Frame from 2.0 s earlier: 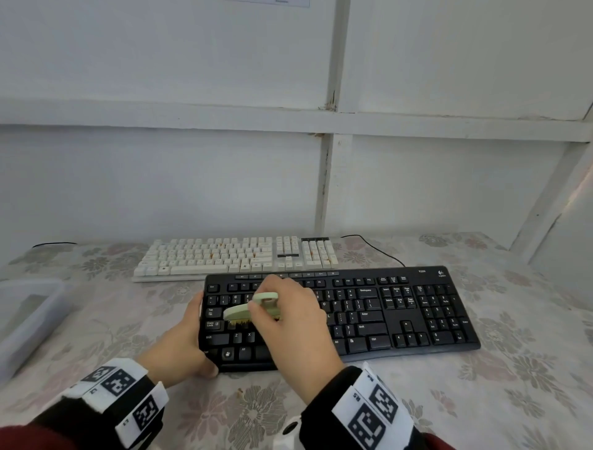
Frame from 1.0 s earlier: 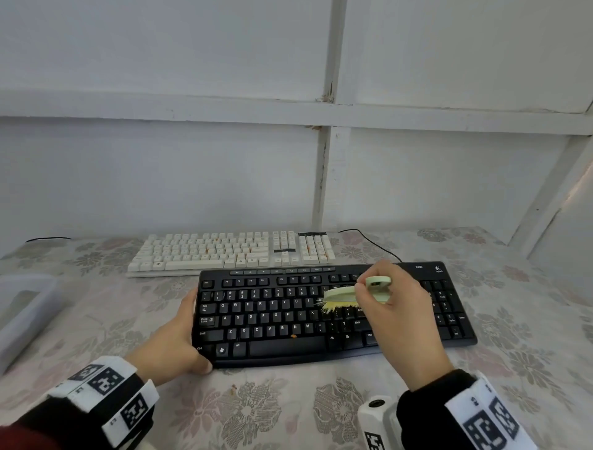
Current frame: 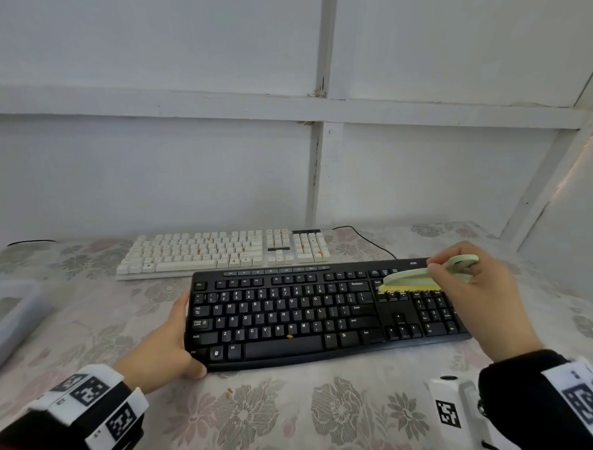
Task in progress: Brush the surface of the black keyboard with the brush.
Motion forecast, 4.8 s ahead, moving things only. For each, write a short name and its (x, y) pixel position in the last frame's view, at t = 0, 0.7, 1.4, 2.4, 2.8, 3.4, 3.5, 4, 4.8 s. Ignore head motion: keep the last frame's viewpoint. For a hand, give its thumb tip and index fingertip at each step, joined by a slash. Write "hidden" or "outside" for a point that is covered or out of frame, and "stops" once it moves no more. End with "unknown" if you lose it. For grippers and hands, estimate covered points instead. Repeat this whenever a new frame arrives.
green brush with yellow bristles: (411, 280) (446, 285) (482, 282) (230, 319) (269, 312) (309, 316) (322, 315) (359, 306) (437, 294)
right hand: (431, 264)/(430, 268) (468, 269)/(469, 271) (495, 264)/(487, 261) (238, 305)/(230, 309) (283, 295)/(279, 307) (327, 305)/(322, 311) (343, 301)/(338, 309) (380, 293)/(377, 296) (457, 282)/(455, 282)

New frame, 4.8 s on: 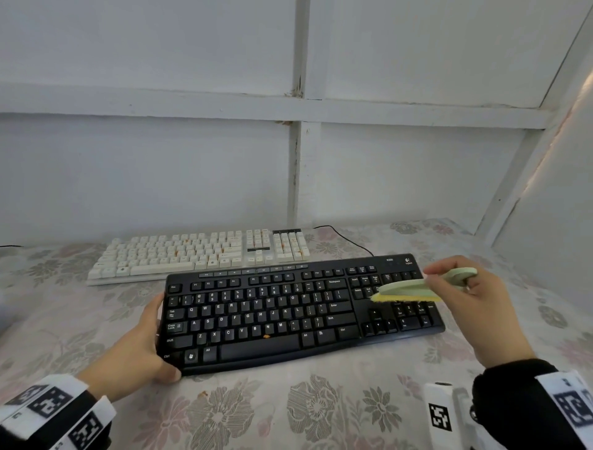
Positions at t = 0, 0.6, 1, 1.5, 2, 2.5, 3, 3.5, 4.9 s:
green brush with yellow bristles: (408, 289) (451, 292) (207, 326) (217, 335) (269, 319) (313, 322) (349, 320) (420, 303) (185, 385)
left hand: (179, 380)/(177, 287) (179, 381)/(177, 286) (182, 378)/(176, 285) (180, 377)/(177, 283) (181, 378)/(176, 283) (179, 376)/(180, 287) (177, 377)/(179, 286) (179, 380)/(181, 289) (192, 377)/(185, 283)
right hand: (427, 277)/(424, 277) (467, 277)/(461, 269) (210, 321)/(207, 324) (223, 318)/(220, 327) (289, 305)/(286, 318) (335, 306)/(333, 320) (370, 305)/(370, 315) (438, 287)/(437, 292) (189, 395)/(186, 381)

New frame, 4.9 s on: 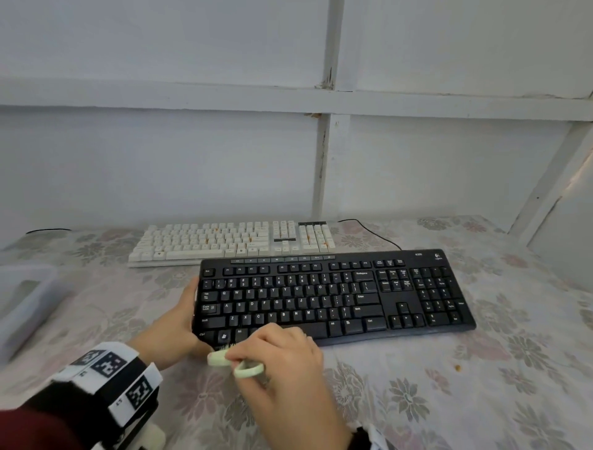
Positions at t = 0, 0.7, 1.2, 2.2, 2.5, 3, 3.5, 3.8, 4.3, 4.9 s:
black keyboard: (332, 299) (332, 299) (329, 300) (325, 303) (322, 303) (323, 303) (322, 304) (323, 306) (319, 311) (327, 312)
green brush with yellow bristles: (224, 359) (292, 347) (356, 334) (422, 320) (444, 314) (486, 307) (474, 317) (507, 307) (453, 300) (482, 329)
left hand: (224, 355)/(219, 268) (212, 354)/(216, 272) (211, 354)/(215, 271) (213, 355)/(215, 270) (213, 354)/(215, 271) (211, 356)/(214, 271) (210, 356)/(217, 271) (210, 362)/(219, 277) (201, 373)/(227, 303) (222, 373)/(226, 318)
right hand: (229, 368)/(225, 356) (308, 353)/(295, 340) (375, 331)/(368, 325) (448, 313)/(440, 308) (473, 308)/(469, 306) (515, 299)/(509, 296) (503, 306)/(494, 304) (527, 301)/(522, 290) (483, 297)/(469, 288) (513, 287)/(497, 284)

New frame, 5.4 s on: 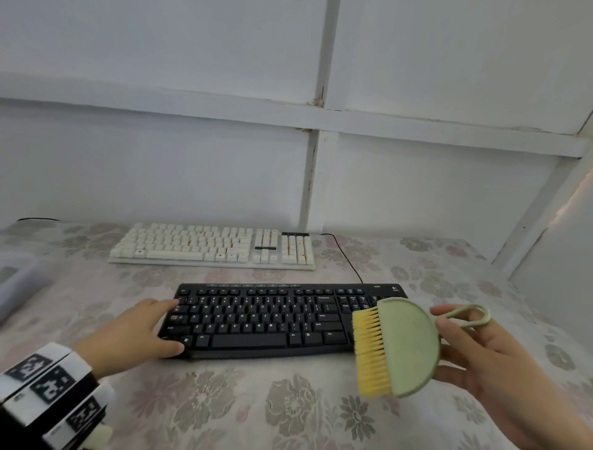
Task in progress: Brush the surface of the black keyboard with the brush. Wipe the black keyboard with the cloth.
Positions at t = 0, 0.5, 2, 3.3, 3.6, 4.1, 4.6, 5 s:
green brush with yellow bristles: (397, 347) (216, 325) outside outside outside stops
gray cloth: (6, 274) (6, 274) outside (16, 259) (89, 258) (290, 287) (291, 299) (285, 287)
left hand: (186, 343)/(182, 297) (62, 323)/(66, 281) outside outside outside (152, 312)/(169, 280) (195, 351)/(188, 280) (188, 363)/(198, 294)
right hand: (434, 325)/(421, 318) (227, 274)/(241, 269) outside/(5, 257) (43, 220)/(45, 218) (111, 231)/(125, 213) (297, 257)/(290, 252) (300, 271)/(285, 271) (275, 275)/(282, 279)

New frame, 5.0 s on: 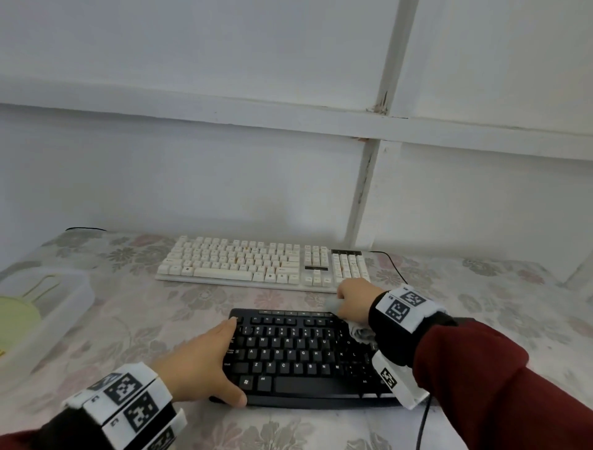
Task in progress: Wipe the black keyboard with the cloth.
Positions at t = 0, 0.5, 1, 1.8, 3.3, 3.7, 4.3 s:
black keyboard: (352, 358) (361, 358) (353, 359) (354, 359) (358, 359) (366, 362) (358, 359)
gray cloth: (350, 320) (257, 316) (340, 318) (411, 322) (305, 297) (257, 314) (407, 323)
left hand: (255, 415)/(255, 324) (251, 399)/(257, 314) (251, 400)/(255, 336) (248, 398)/(253, 332) (242, 395)/(250, 332) (235, 399)/(241, 326) (235, 403)/(240, 327)
right hand: (337, 304)/(346, 310) (253, 304)/(250, 302) (338, 305)/(326, 306) (394, 306)/(405, 319) (291, 294)/(294, 294) (262, 308)/(251, 302) (392, 313)/(391, 315)

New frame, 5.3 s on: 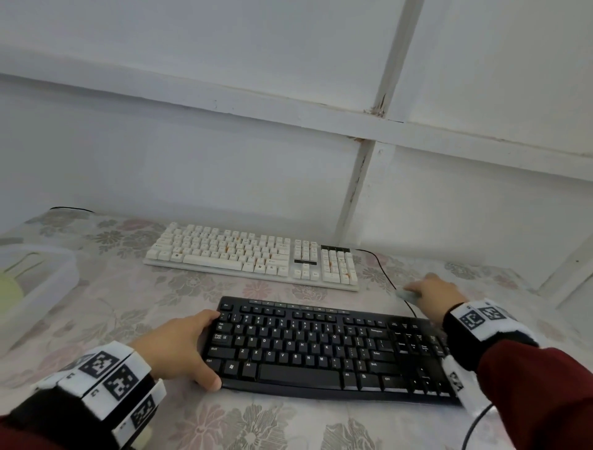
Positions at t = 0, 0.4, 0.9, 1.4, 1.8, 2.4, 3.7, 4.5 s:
gray cloth: (410, 297) (226, 303) (293, 312) (363, 311) (232, 305) (373, 314) (375, 330) (469, 333)
left hand: (222, 386)/(227, 311) (221, 384)/(230, 317) (220, 387)/(230, 314) (222, 386)/(231, 315) (221, 384)/(232, 318) (223, 385)/(230, 313) (220, 390)/(230, 315) (215, 402)/(233, 316)
right hand: (400, 292)/(400, 297) (241, 301)/(232, 305) (293, 309)/(294, 314) (347, 298)/(363, 314) (244, 303)/(247, 294) (381, 315)/(375, 311) (359, 304)/(370, 325) (457, 312)/(472, 334)

